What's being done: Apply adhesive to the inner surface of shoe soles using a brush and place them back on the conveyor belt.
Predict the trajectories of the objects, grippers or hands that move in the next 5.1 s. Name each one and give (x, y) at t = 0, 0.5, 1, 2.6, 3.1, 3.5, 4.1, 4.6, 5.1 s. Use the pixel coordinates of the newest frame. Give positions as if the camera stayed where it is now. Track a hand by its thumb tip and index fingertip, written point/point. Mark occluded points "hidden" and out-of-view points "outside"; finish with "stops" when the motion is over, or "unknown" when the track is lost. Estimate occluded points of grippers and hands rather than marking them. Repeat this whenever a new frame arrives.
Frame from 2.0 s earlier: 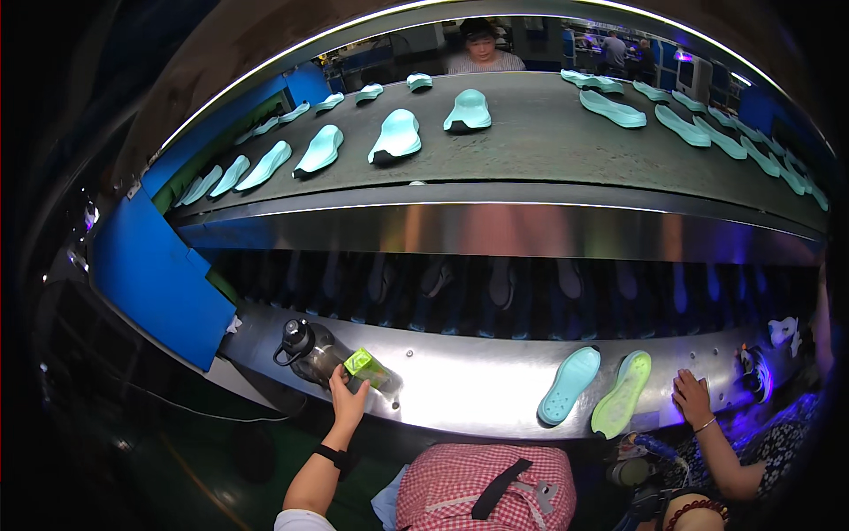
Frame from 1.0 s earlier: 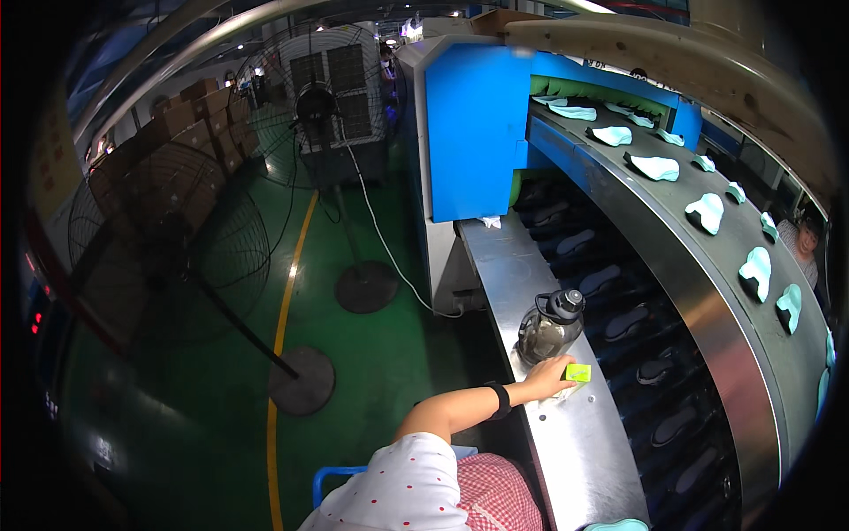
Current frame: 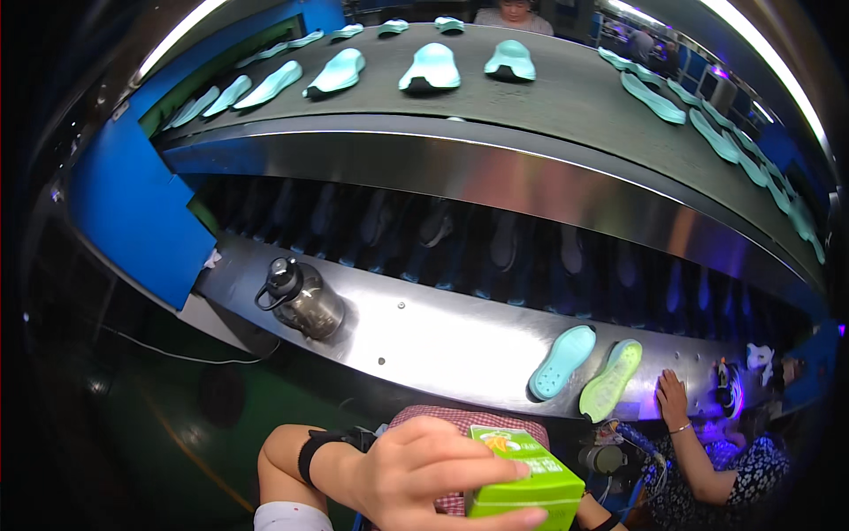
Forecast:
green drink carton: (524, 485) (581, 485) (598, 491) (366, 362) (323, 338) (321, 338) (322, 332) (321, 327) (326, 324)
left hand: (520, 515)/(546, 507) outside outside (361, 373)/(343, 346) (315, 343)/(299, 326) (320, 345)/(302, 324) (319, 338)/(302, 318) (314, 334)/(297, 312) (312, 340)/(285, 315)
right hand: (534, 501)/(535, 498) (528, 500)/(523, 497) (527, 500)/(525, 497) (530, 501)/(530, 497) (531, 501)/(530, 498) (529, 500)/(520, 488) (527, 504)/(525, 501) (520, 501)/(521, 501) (552, 485)/(547, 487)

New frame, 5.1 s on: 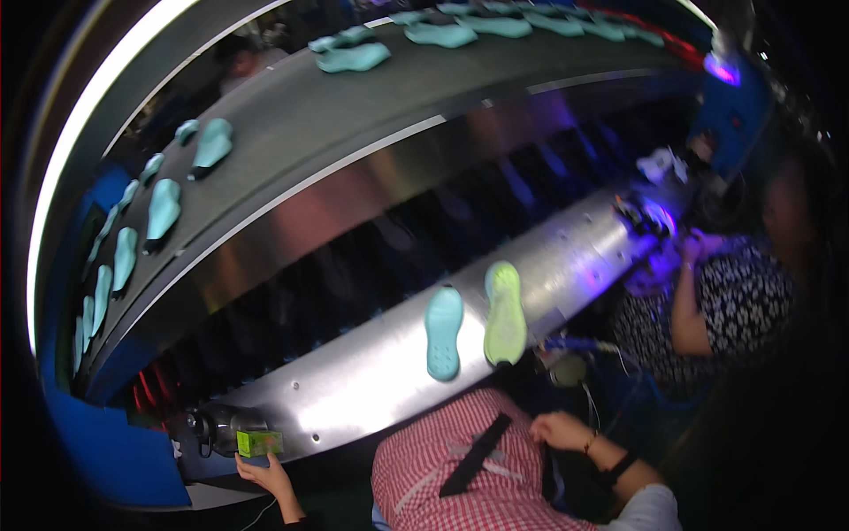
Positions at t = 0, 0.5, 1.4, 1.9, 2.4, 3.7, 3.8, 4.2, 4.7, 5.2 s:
black-handled glue brush with tube: hidden hidden hidden hidden hidden hidden hidden (578, 385) (574, 367) (579, 376)
left hand: (266, 459)/(234, 455) (412, 414)/(406, 389) (417, 424)/(410, 402) (412, 427)/(405, 406) stops
right hand: (537, 431)/(535, 434) (555, 389)/(573, 359) (561, 373)/(572, 357) (574, 356)/(584, 355) (580, 355)/(604, 348) (581, 356)/(587, 349) (561, 385)/(562, 382) (567, 389)/(586, 381) (569, 373)/(576, 368) (581, 383)/(584, 373)

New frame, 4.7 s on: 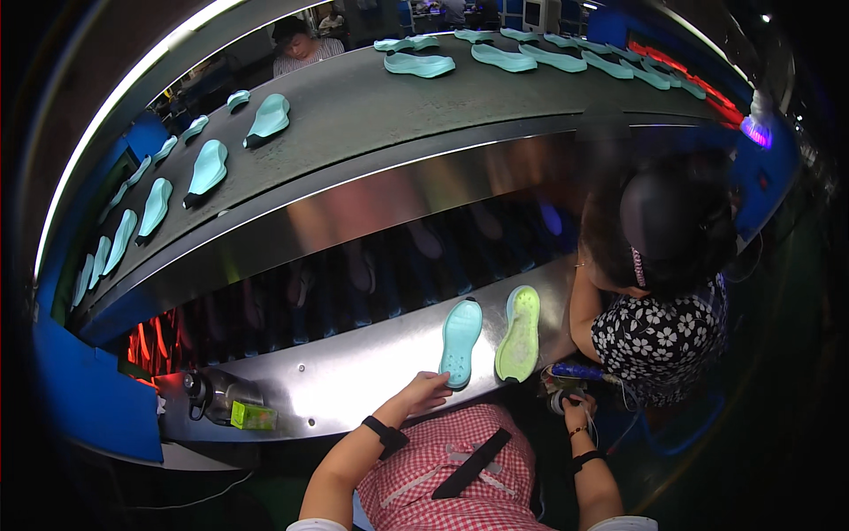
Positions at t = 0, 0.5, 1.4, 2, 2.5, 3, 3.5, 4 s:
light blue shoe sole: (460, 344) (459, 342) (447, 378) (494, 412) (535, 413) (532, 397) (446, 375) (439, 382)
black-handled glue brush with tube: (570, 398) (575, 407) (577, 406) (547, 411) (570, 424) (561, 408) (457, 397) (468, 396)
left hand: (449, 375)/(450, 384) (448, 377)/(443, 381) (400, 402)/(403, 394) (442, 420)/(441, 411) (489, 425)/(475, 421) (486, 418)/(474, 415) (415, 403)/(409, 400) (426, 424)/(399, 394)
right hand: (565, 402)/(572, 399) (575, 413)/(580, 405) (575, 407)/(580, 401) (540, 410)/(542, 407) (580, 426)/(576, 425) (575, 414)/(571, 405) (478, 417)/(466, 407) (466, 402)/(464, 396)

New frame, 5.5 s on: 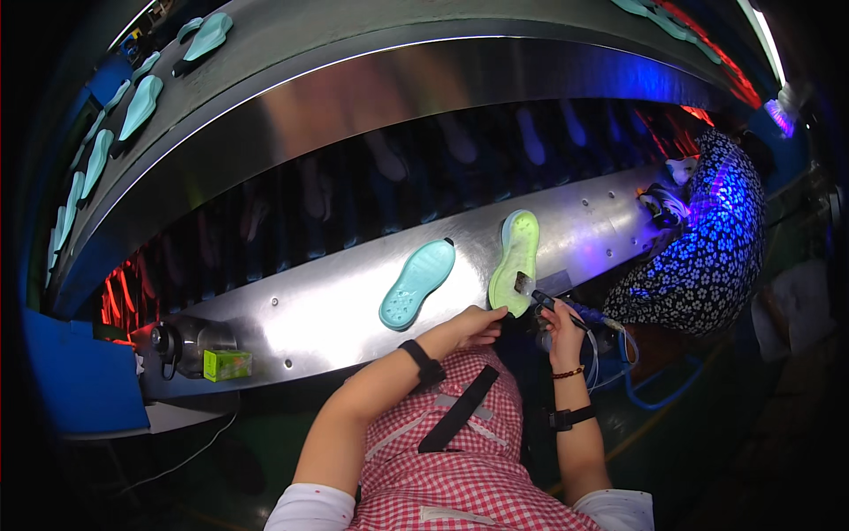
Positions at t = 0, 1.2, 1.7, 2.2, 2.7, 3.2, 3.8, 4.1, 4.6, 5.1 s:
lime green shoe sole: (515, 263) (513, 289) (514, 294) (514, 298) (514, 295) (516, 290) (517, 281) (518, 279) (518, 285) (519, 289)
black-handled glue brush with tube: (545, 301) (547, 343) (545, 329) (567, 340) (525, 337) (543, 333) (534, 335) (539, 335) (564, 330) (561, 333)
left hand: (504, 314)/(496, 317) (485, 324)/(486, 322) (484, 328)/(486, 326) (482, 334)/(484, 331) (485, 328)/(489, 334) (484, 321)/(494, 331) (485, 311)/(498, 326) (486, 313)/(499, 325) (485, 317)/(495, 328) (487, 324)/(497, 331)
right hand: (560, 304)/(555, 302) (561, 345)/(556, 341) (555, 333)/(551, 327) (574, 346)/(572, 339) (534, 365)/(529, 351) (547, 345)/(548, 330) (550, 362)/(541, 346) (556, 366)/(547, 350) (576, 345)/(574, 334) (586, 341)/(576, 334)

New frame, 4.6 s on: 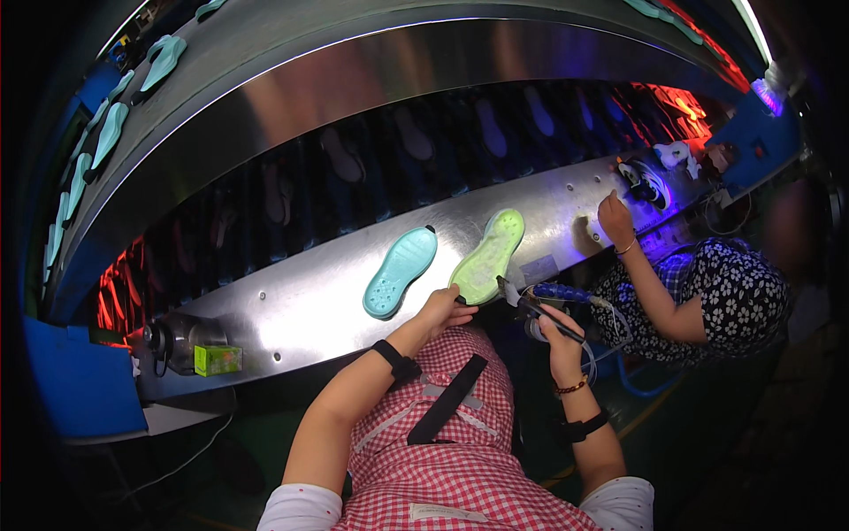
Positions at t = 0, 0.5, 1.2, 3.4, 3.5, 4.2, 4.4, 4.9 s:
lime green shoe sole: (488, 258) (489, 261) (481, 274) hidden hidden (498, 269) (505, 261) (513, 267)
black-handled glue brush with tube: (532, 305) (529, 307) (509, 287) (524, 296) (525, 296) (555, 294) stops
left hand: (457, 285)/(467, 294) (459, 292)/(469, 297) (448, 304)/(452, 308) unknown
right hand: (543, 321)/(541, 309) (553, 316)/(544, 308) (516, 314)/(512, 300) (530, 324)/(525, 310) (531, 324)/(526, 310) (583, 305)/(574, 297) (581, 305)/(570, 299) (571, 303)/(561, 299)

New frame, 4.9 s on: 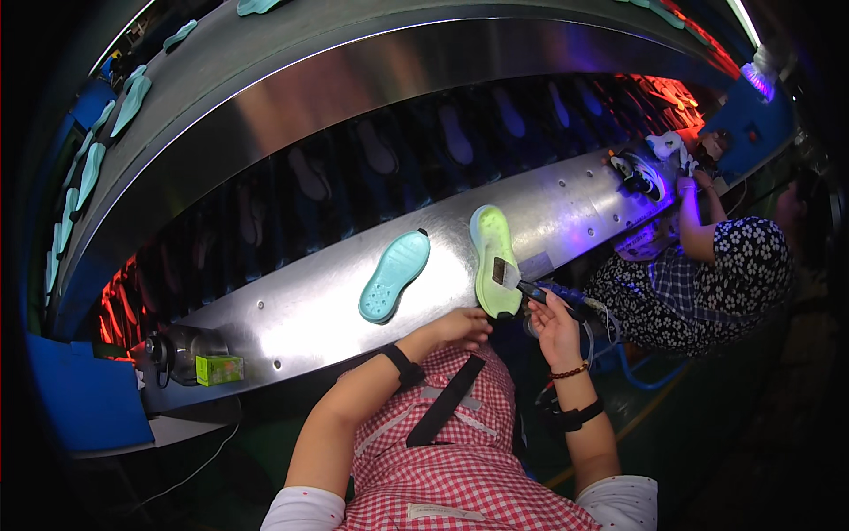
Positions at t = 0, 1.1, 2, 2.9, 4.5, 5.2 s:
lime green shoe sole: (495, 260) (484, 287) (489, 291) (487, 275) (492, 268) (504, 241)
black-handled glue brush with tube: (531, 289) (522, 293) (511, 322) (530, 293) (503, 303) (515, 290)
left hand: (486, 323)/(489, 320) (453, 294)/(451, 255) (459, 305)/(448, 272) (464, 308)/(439, 284) (472, 304)/(444, 285) (509, 298)/(498, 312)
right hand: (552, 296)/(542, 292) (527, 295)/(526, 291) (514, 327)/(517, 318) (549, 298)/(542, 297) (508, 330)/(507, 314) (518, 311)/(525, 288)

